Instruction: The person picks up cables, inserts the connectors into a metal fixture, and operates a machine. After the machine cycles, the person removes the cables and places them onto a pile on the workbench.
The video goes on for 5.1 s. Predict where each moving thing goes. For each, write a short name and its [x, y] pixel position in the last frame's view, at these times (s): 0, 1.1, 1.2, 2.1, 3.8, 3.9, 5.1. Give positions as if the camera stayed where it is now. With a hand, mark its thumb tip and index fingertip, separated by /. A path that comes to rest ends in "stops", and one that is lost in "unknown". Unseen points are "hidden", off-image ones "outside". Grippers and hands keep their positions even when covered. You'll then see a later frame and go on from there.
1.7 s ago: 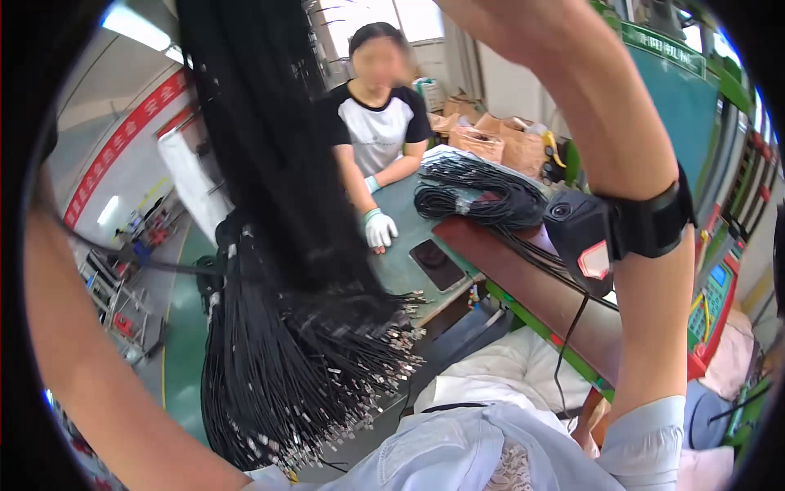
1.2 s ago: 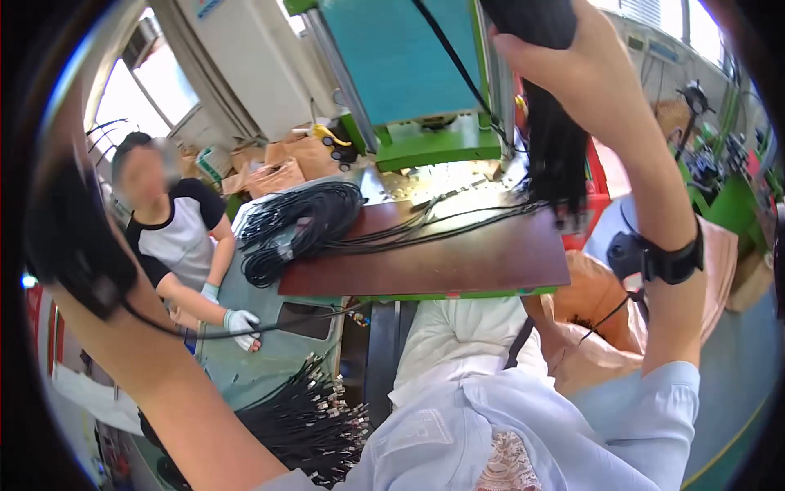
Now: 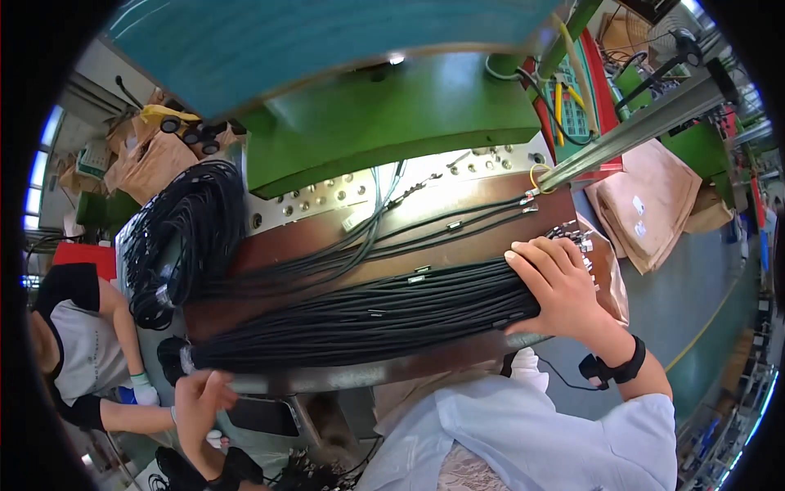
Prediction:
slotted metal fixture bar: [392, 201] [447, 184] [460, 189] [381, 277] [410, 264] [412, 265] [419, 259]
set of four black cables: [356, 245] [356, 245] [356, 245] [356, 245] [356, 245] [356, 245] [387, 224]
set of four black cables: [423, 236] [459, 216] [466, 224] [423, 330] [440, 347] [442, 344] [452, 356]
left hand: [231, 359]/[241, 365] [440, 226]/[436, 214] [446, 233]/[439, 219] [419, 306]/[442, 309] [331, 315]/[375, 285] [273, 322]/[326, 266] [369, 124]/[383, 124]
right hand: [526, 324]/[531, 252] [480, 185]/[475, 175] [490, 190]/[479, 179] [456, 267]/[441, 256] [468, 261]/[458, 257] [472, 260]/[463, 256] [494, 249]/[492, 239]

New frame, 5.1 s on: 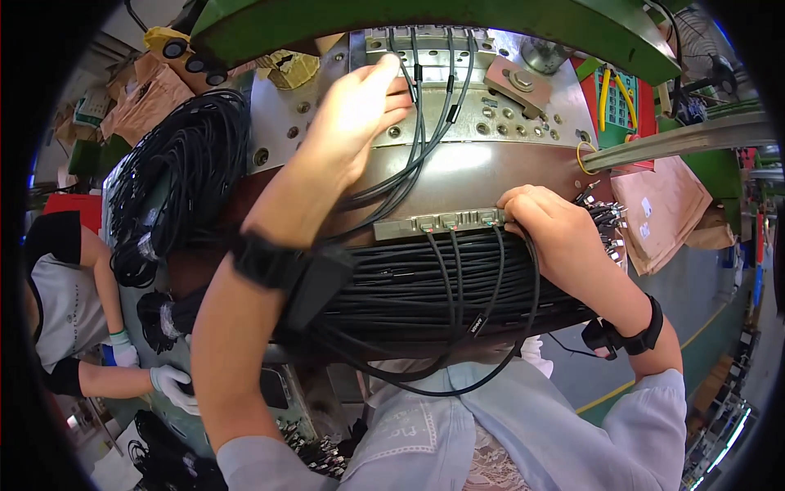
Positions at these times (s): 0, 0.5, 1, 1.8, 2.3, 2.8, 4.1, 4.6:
slotted metal fixture bar: [429, 41] [433, 75] [436, 104] [449, 150] stops
set of four black cables: [402, 180] [409, 156] [215, 255] hidden hidden hidden hidden hidden
set of four black cables: [472, 338] [475, 334] [475, 334] [410, 167] [412, 183] [416, 186] [395, 196] [395, 196]
black plastic molding runner: hidden hidden [451, 120] [462, 160] stops
left hand: [400, 64]/[412, 70] [456, 58]/[470, 73] [95, 250]/[119, 288] [442, 45]/[455, 72] [407, 51]/[414, 38] [397, 64]/[418, 38] [345, 346]/[341, 326] [533, 352]/[544, 288]
right hand: [522, 222]/[522, 211] [502, 49]/[505, 43] [483, 122]/[484, 106] [502, 61]/[500, 63] [474, 67]/[462, 47] [477, 61]/[484, 46] [564, 309]/[566, 294] [516, 180]/[500, 137]

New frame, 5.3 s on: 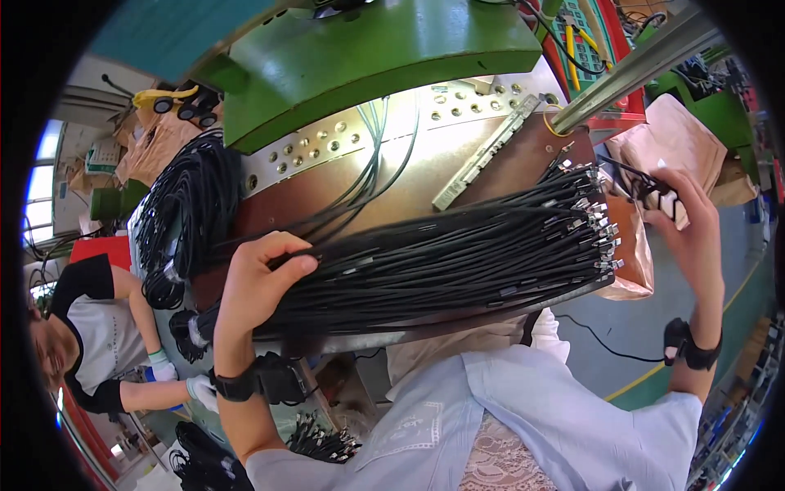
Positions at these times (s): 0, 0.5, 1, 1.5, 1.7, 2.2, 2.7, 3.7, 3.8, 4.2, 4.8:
slotted metal fixture bar: [487, 151] [471, 156] [438, 215] [414, 221] [407, 222] [430, 217] [419, 218] [438, 215] [437, 216] [428, 212] [447, 208]
set of four black cables: [358, 194] [358, 194] [358, 194] [358, 194] [358, 194] [358, 194] [358, 194] [358, 194] [358, 194] [378, 170] [371, 185]
set of four black cables: [321, 249] [550, 229] [441, 292] [389, 297] [411, 302] [430, 295] [464, 299] [488, 308] [483, 311] [471, 315] [465, 310]
left hand: [307, 264]/[302, 260] [556, 251]/[535, 240] [439, 271]/[473, 280] [389, 282]/[430, 281] [401, 284]/[447, 291] [410, 283]/[467, 290] [453, 250]/[498, 272] [400, 237]/[431, 248] [348, 192]/[376, 186] [356, 91]/[376, 84] [383, 102]/[410, 119]
right hand: [651, 220]/[655, 180] [495, 152]/[478, 127] [478, 223]/[460, 199] [442, 225]/[427, 217] [444, 227]/[427, 218] [458, 220]/[451, 210] [472, 214]/[458, 210] [508, 203]/[512, 193] [508, 205]/[510, 195] [501, 185]/[493, 176] [410, 117]/[413, 122]

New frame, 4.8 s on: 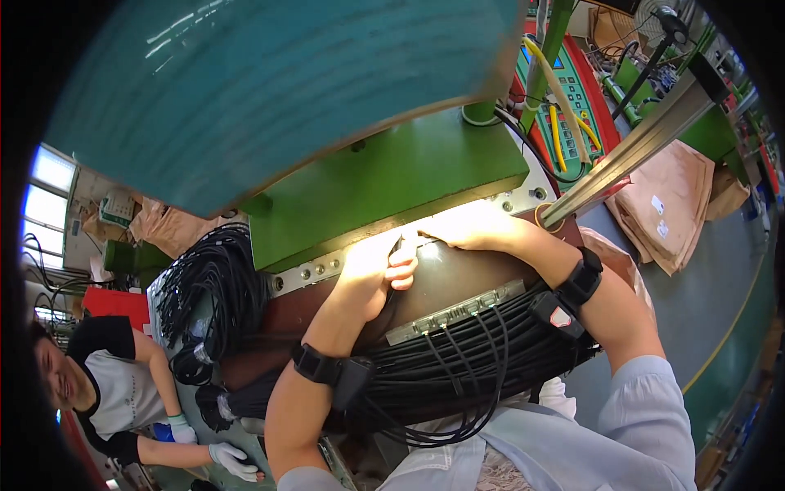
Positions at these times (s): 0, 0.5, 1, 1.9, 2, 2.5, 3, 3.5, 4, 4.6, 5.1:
slotted metal fixture bar: hidden hidden [377, 170] [416, 267] stops
slotted metal fixture bar: [456, 312] [456, 312] [456, 312] [436, 316] [384, 255] hidden hidden hidden hidden hidden hidden
set of four black cables: [390, 288] [399, 266] [395, 290] hidden hidden hidden hidden hidden hidden hidden hidden
set of four black cables: [472, 393] [472, 393] [472, 393] [469, 379] [446, 335] [403, 277] [423, 288] [410, 294] stops
left hand: [397, 218]/[420, 232] [403, 209]/[420, 231] [383, 216]/[413, 231] [419, 335]/[442, 346] [454, 314]/[482, 328] [385, 188]/[396, 195] [365, 184]/[366, 172] [343, 299]/[325, 247] [375, 426]/[371, 410] [389, 423]/[384, 409] [462, 374]/[425, 316]
right hand: [420, 227]/[422, 227] [439, 171]/[442, 162] [435, 149]/[446, 159] [461, 299]/[442, 289] [433, 242]/[410, 232] [428, 171]/[416, 161] [430, 161]/[428, 138] [511, 216]/[499, 182] [579, 355]/[582, 331] [586, 334]/[583, 320] [493, 243]/[482, 221]

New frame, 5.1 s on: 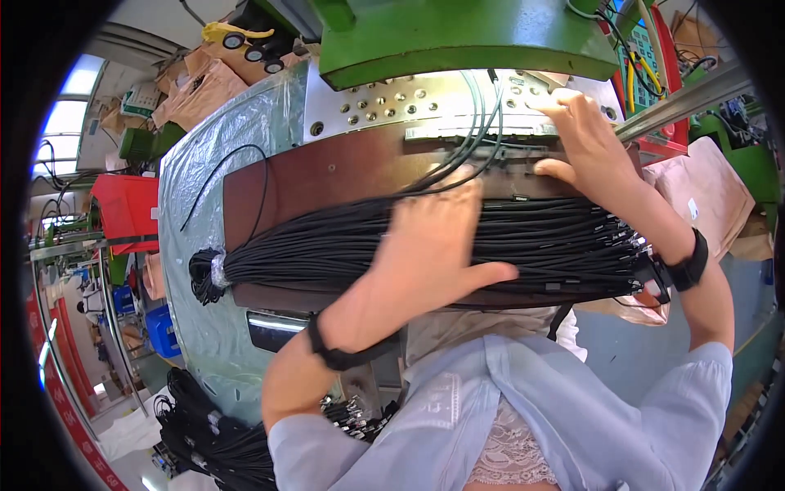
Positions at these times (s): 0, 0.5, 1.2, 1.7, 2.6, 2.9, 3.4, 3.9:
slotted metal fixture bar: [481, 133] [481, 133] [506, 140] [486, 189] [481, 193] [480, 190] [484, 190] [485, 194]
set of four black cables: hidden [401, 208] [599, 236] [494, 260] [475, 262] [477, 253] [490, 256] [499, 257]
black plastic molding runner: [497, 155] [702, 266] hidden hidden hidden hidden hidden hidden
left hand: [496, 265]/[470, 188] [396, 213]/[388, 202] [608, 261]/[592, 281] [497, 265]/[516, 273] [475, 273]/[496, 296] [472, 256]/[514, 264] [485, 253]/[531, 276] [502, 255]/[541, 283]
right hand: [555, 136]/[551, 108] [717, 218]/[712, 204] [535, 154]/[525, 141] [537, 225]/[524, 204] [508, 203]/[495, 190] [511, 200]/[509, 189] [507, 198]/[509, 190] [524, 196]/[515, 181]

